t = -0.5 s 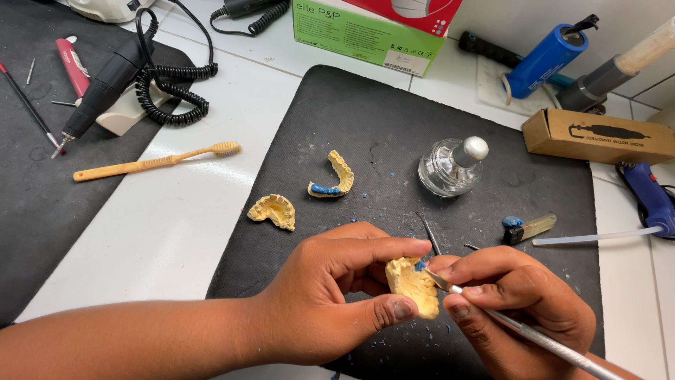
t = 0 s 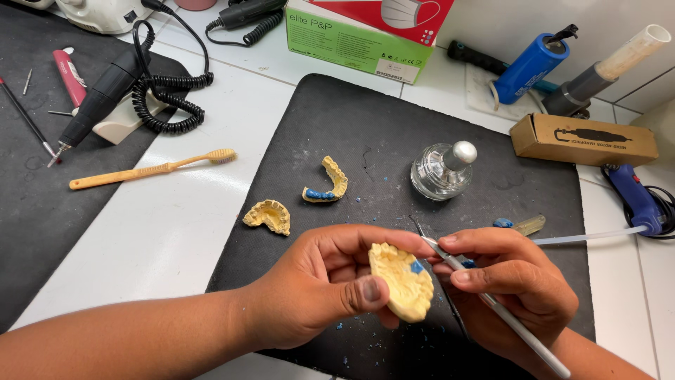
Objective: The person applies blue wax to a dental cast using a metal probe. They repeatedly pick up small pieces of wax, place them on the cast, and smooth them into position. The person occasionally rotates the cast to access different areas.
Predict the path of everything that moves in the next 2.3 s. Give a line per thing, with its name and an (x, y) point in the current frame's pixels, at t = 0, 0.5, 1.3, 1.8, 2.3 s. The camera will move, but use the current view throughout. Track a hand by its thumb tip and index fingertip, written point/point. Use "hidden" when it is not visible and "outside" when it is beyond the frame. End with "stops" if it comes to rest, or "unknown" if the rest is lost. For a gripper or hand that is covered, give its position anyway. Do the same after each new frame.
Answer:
yellow full-arch dental cast with blue wax spot: (402, 281) (404, 283) (403, 286) (403, 280) (412, 308)
silver-handled wax carving tool: (498, 308) (507, 323) (506, 326) (518, 311) (497, 340)
left hand: (379, 283)/(420, 251) (399, 306)/(417, 250) (400, 310)/(418, 252) (394, 297)/(419, 248) (400, 339)/(399, 274)
right hand: (438, 278)/(458, 274) (442, 296)/(464, 298) (435, 297)/(456, 299) (453, 290)/(474, 284) (461, 331)/(489, 323)

